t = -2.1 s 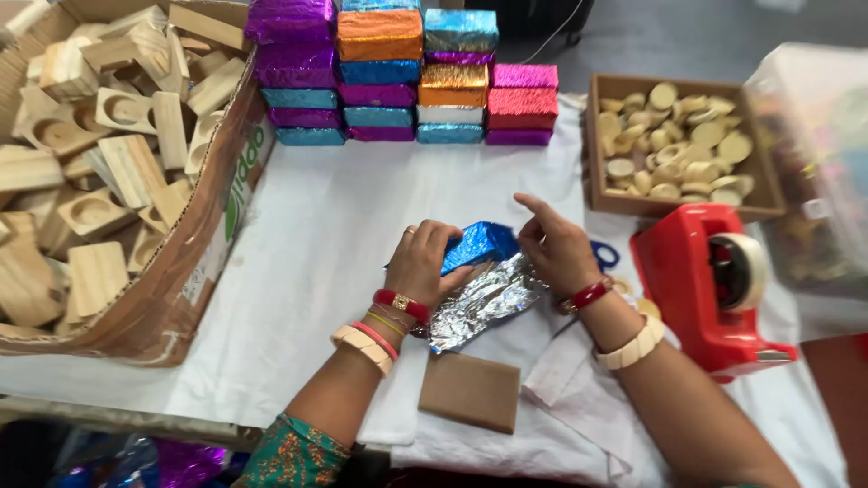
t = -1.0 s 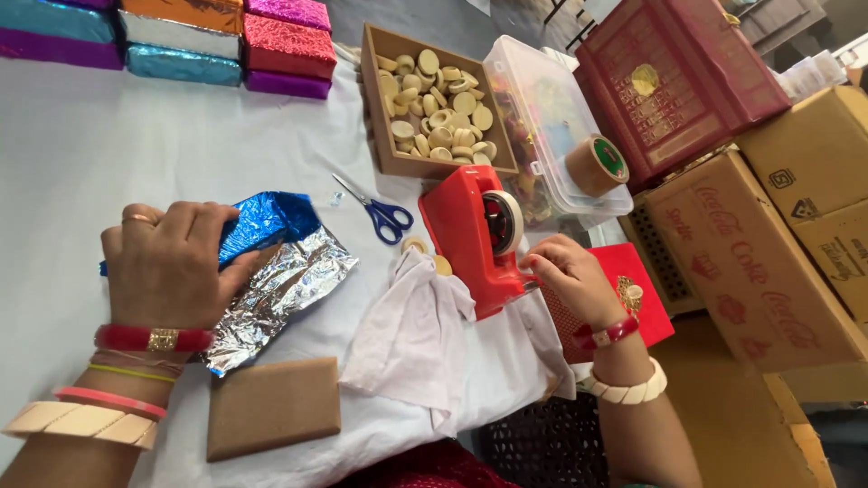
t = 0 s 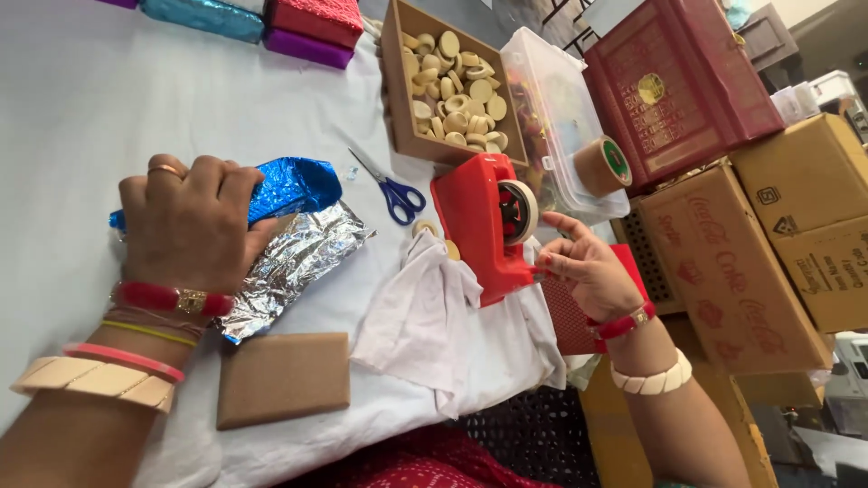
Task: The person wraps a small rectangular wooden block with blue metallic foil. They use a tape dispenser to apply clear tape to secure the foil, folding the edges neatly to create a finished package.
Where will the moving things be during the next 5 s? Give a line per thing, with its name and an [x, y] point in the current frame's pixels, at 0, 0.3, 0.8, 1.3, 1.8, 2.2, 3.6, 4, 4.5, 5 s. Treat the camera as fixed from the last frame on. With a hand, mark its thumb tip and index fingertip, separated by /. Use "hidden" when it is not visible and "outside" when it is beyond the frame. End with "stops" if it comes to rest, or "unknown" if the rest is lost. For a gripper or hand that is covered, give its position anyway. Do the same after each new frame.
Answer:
block wrapped in blue metallic foil: [239, 201] [241, 201] [238, 202] [239, 194] [244, 197] [257, 203] [267, 197] [275, 192] [280, 191] [293, 181]
left hand: [281, 226]/[247, 181] [282, 226]/[248, 184] [277, 227]/[245, 182] [277, 221]/[248, 174] [279, 223]/[244, 176] [283, 228]/[258, 182] [285, 234]/[276, 176] [281, 230]/[275, 176] [281, 223]/[274, 168] [300, 230]/[289, 204]
right hand: [549, 254]/[546, 218] [563, 255]/[562, 212] [562, 279]/[585, 222] [540, 291]/[559, 251] [512, 305]/[529, 271] [467, 361]/[534, 326] [299, 223]/[344, 140] [328, 214]/[356, 126] [349, 283]/[329, 251] [333, 198]/[335, 191]

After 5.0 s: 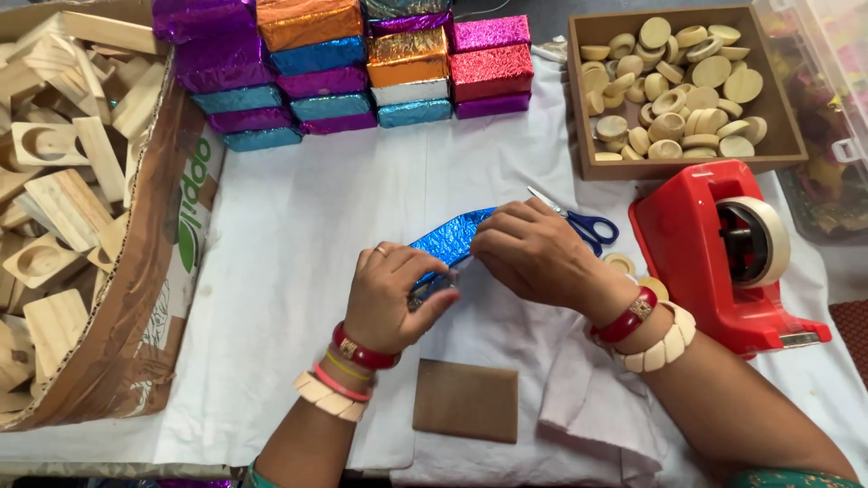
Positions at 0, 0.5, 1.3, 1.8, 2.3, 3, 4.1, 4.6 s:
block wrapped in blue metallic foil: [443, 249] [441, 249] [425, 267] [435, 272] [422, 266] [437, 267] [448, 289] [449, 287]
left hand: [454, 290]/[443, 269] [417, 274]/[414, 265] [374, 246]/[374, 252] [385, 330]/[378, 286] [367, 266]/[352, 290] [421, 253]/[414, 249] [433, 277]/[420, 271] [433, 271]/[425, 259]
right hand: [480, 258]/[480, 252] [466, 262]/[464, 229] [472, 250]/[471, 241] [474, 252]/[472, 242] [471, 252]/[473, 244] [465, 262]/[471, 253] [466, 260]/[477, 260] [471, 257]/[484, 259]

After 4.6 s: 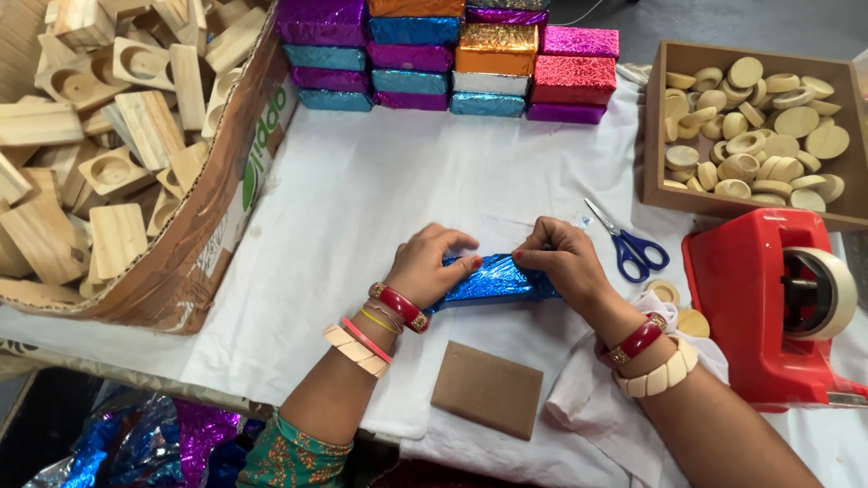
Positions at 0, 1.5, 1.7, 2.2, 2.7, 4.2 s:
block wrapped in blue metallic foil: [491, 279] [503, 277] [503, 274] [502, 267] [505, 262] [496, 254]
left hand: [478, 261]/[472, 248] [498, 338]/[504, 245] [491, 286]/[487, 260] [493, 288]/[479, 275] [501, 277]/[494, 238] [491, 310]/[485, 309]
right hand: [518, 254]/[531, 258] [532, 291]/[536, 276] [527, 293]/[534, 275] [518, 285]/[529, 277] [521, 276]/[539, 276] [587, 221]/[589, 214]

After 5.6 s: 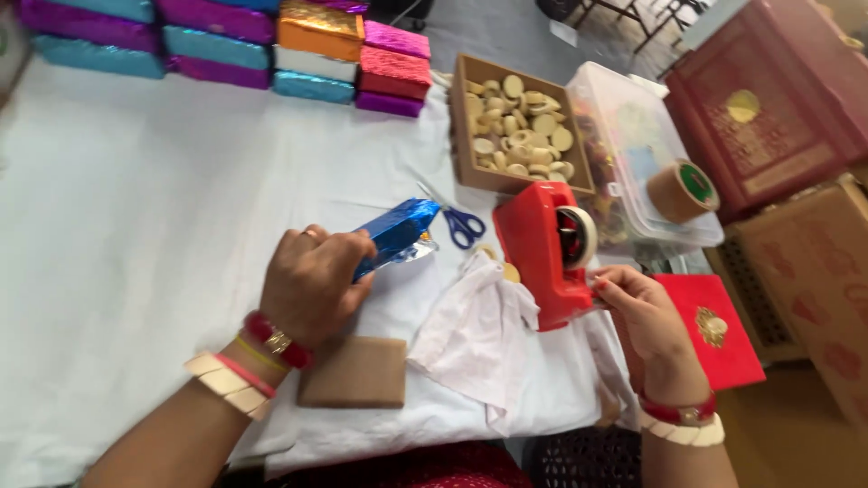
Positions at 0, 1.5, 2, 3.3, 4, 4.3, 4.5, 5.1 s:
block wrapped in blue metallic foil: [380, 240] [369, 246] [355, 254] [356, 253] [358, 251] [360, 252] [362, 251] [372, 246]
left hand: [370, 277]/[365, 254] [366, 274]/[356, 250] [359, 273]/[344, 243] [358, 269]/[340, 237] [361, 271]/[338, 234] [363, 275]/[343, 231] [361, 276]/[341, 230] [349, 272]/[337, 208]
right hand: [604, 283]/[597, 282] [546, 371]/[558, 353] [379, 291]/[372, 261] [380, 264]/[378, 251] [378, 262]/[372, 253] [372, 267]/[375, 255] [377, 270]/[374, 255] [399, 261]/[408, 207]

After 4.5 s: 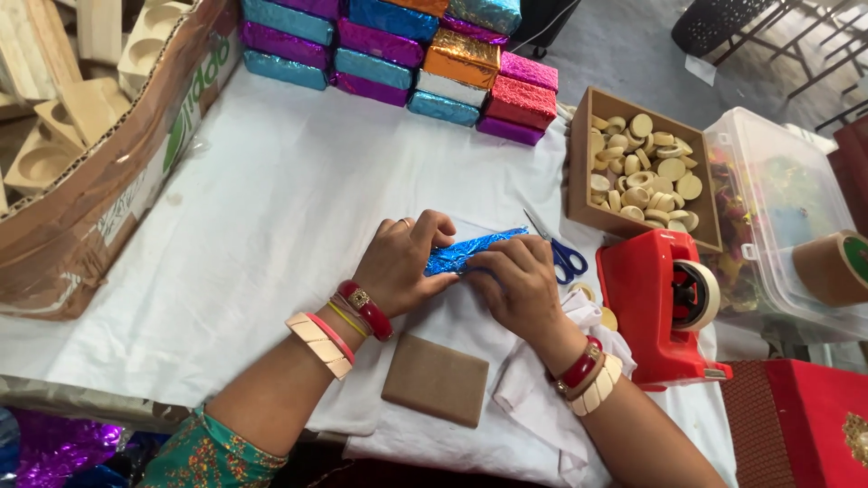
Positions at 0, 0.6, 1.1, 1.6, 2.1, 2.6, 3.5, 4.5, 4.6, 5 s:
block wrapped in blue metallic foil: [461, 255] [470, 252] [446, 249] [446, 259] [470, 281] [479, 294] [465, 288] [469, 271] [469, 271] [471, 305]
left hand: [454, 278]/[445, 232] [444, 272]/[446, 211] [419, 247]/[418, 203] [424, 271]/[425, 220] [485, 305]/[479, 245] [504, 303]/[492, 280] [464, 341]/[438, 333] [482, 291]/[472, 289] [480, 291]/[471, 290] [472, 283]/[456, 278]
right hand: [471, 275]/[472, 261] [492, 271]/[512, 221] [518, 245]/[515, 234] [504, 255]/[504, 245] [548, 279]/[557, 262] [509, 290]/[509, 283] [516, 266]/[505, 267] [511, 274]/[508, 269] [512, 270]/[508, 266] [601, 237]/[593, 235]

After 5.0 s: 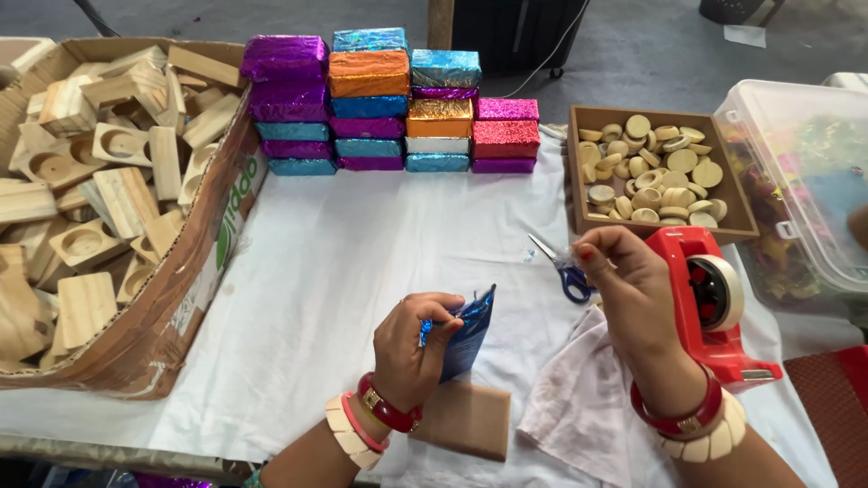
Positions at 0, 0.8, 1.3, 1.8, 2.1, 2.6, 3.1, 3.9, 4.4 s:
block wrapped in blue metallic foil: [461, 336] [450, 330] [450, 326] [458, 328] [475, 277] [463, 304] [467, 313] [472, 313] [468, 320]
left hand: [457, 316]/[445, 315] [438, 300]/[425, 296] [442, 290]/[432, 289] [440, 294]/[436, 288] [471, 319]/[446, 279] [455, 304]/[428, 245] [439, 290]/[451, 266] [450, 297]/[458, 282] [469, 313]/[454, 270]
right hand: [586, 246]/[580, 245] [790, 251]/[801, 253] outside/[848, 263] [464, 350]/[458, 277] [469, 305]/[481, 262] [487, 294]/[498, 269] [487, 298]/[491, 267] [487, 306]/[499, 267] [482, 303]/[492, 275]

